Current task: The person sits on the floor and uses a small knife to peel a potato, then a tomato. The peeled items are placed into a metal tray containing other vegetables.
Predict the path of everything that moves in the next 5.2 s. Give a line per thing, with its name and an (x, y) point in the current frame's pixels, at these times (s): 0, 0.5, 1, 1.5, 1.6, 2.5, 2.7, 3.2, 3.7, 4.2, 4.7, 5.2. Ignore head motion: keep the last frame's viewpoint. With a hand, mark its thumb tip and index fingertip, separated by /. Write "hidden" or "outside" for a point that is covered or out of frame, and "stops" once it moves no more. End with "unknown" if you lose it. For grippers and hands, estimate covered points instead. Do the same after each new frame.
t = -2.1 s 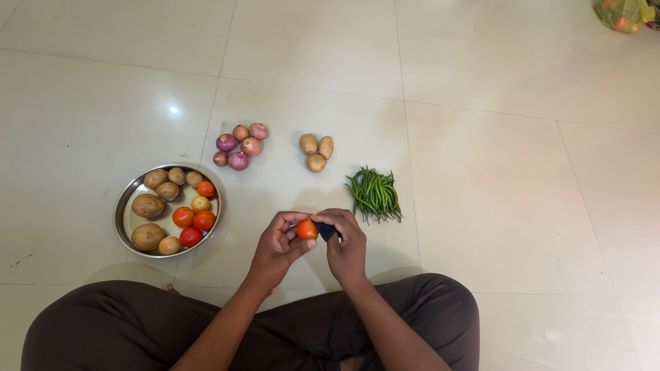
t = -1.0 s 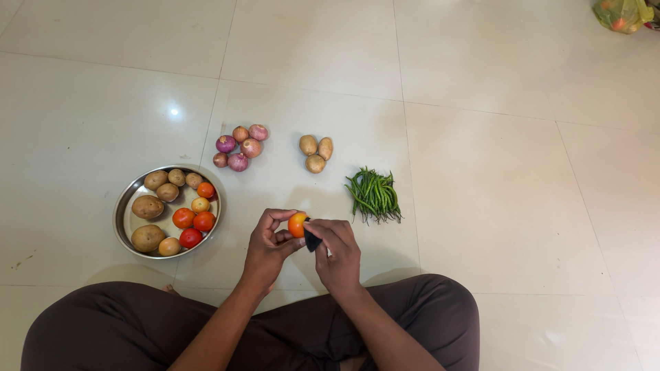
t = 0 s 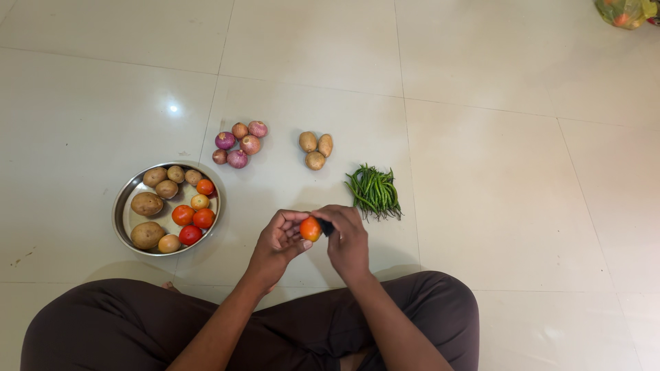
small orange-red tomato: (310, 229) (311, 224) (303, 219) (299, 219) (300, 223) (303, 223) (308, 225) (306, 231) (301, 216) (308, 227) (307, 231) (298, 221)
small black cloth: (326, 227) (330, 223) (323, 228) (316, 236) (321, 233) (316, 235) (329, 225) (317, 235) (326, 231) stops
left hand: (311, 244)/(308, 219) (307, 241)/(308, 212) (301, 233)/(299, 209) (302, 227)/(303, 209) (304, 229)/(306, 210) (308, 235)/(308, 212) (307, 239)/(307, 206) (311, 242)/(312, 216) (301, 229)/(297, 207) (309, 242)/(308, 212) (311, 245)/(309, 217) (303, 236)/(290, 213)
right hand: (338, 228)/(317, 212) (336, 223)/(321, 207) (330, 228)/(318, 211) (318, 234)/(310, 221) (321, 230)/(313, 217) (319, 232)/(309, 220) (327, 224)/(318, 210) (322, 232)/(308, 220) stops

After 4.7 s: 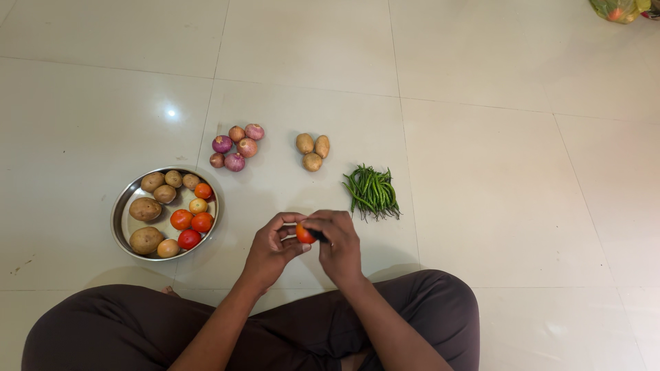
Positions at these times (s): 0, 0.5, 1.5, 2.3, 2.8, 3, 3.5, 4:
small orange-red tomato: (305, 233) (296, 223) (303, 232) (301, 232) (298, 223) (308, 233) (298, 225) (299, 228)
small black cloth: (319, 234) (322, 237) (323, 230) (311, 242) (309, 247) (326, 231) (307, 247) (308, 243)
left hand: (309, 247)/(307, 220) (301, 239)/(288, 215) (310, 248)/(302, 220) (307, 248)/(305, 220) (300, 239)/(297, 213) (310, 249)/(310, 219) (301, 244)/(299, 216) (304, 245)/(298, 216)
right hand: (320, 233)/(306, 222) (323, 234)/(312, 222) (321, 228)/(312, 216) (318, 240)/(301, 229) (316, 242)/(298, 234) (324, 230)/(313, 215) (313, 244)/(296, 234) (317, 242)/(301, 232)

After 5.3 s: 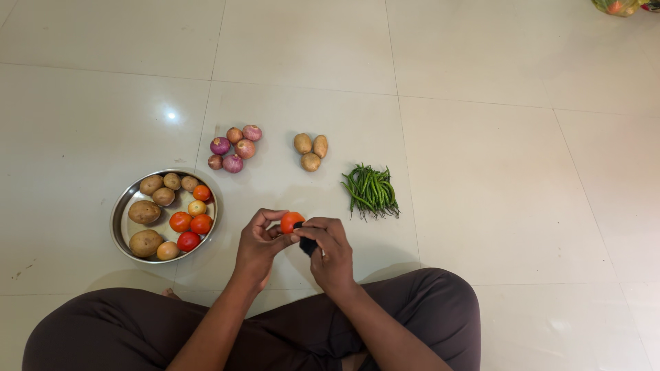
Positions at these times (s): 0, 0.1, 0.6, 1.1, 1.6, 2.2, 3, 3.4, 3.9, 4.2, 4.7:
small orange-red tomato: (292, 223) (296, 227) (286, 217) (305, 233) (288, 218) (292, 223) (283, 223) (297, 228) (297, 230) (295, 226) (294, 220)
small black cloth: (307, 242) (314, 240) (307, 243) (320, 235) (313, 239) (306, 240) (308, 242) (320, 230) (310, 238) (311, 239) (320, 230)
left hand: (297, 237)/(288, 216) (303, 243)/(295, 220) (289, 230)/(279, 209) (304, 249)/(307, 218) (291, 229)/(284, 211) (299, 234)/(286, 221) (284, 220)/(281, 211) (302, 240)/(301, 212) (303, 246)/(305, 215) (301, 242)/(298, 214) (298, 238)/(295, 209)
right hand: (315, 239)/(300, 230) (321, 237)/(305, 228) (321, 244)/(300, 229) (328, 233)/(310, 220) (325, 239)/(305, 226) (318, 238)/(301, 228) (320, 242)/(300, 231) (327, 234)/(315, 217) (324, 236)/(304, 224) (324, 240)/(305, 223) (329, 233)/(314, 216)

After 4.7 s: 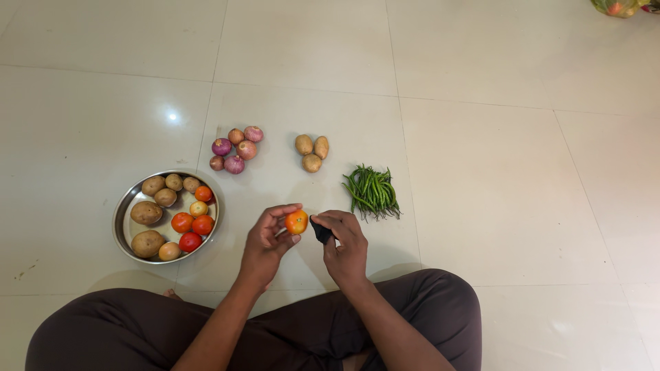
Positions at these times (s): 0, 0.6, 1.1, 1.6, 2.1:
small orange-red tomato: (296, 222) (303, 227) (303, 226) (307, 229) (307, 230)

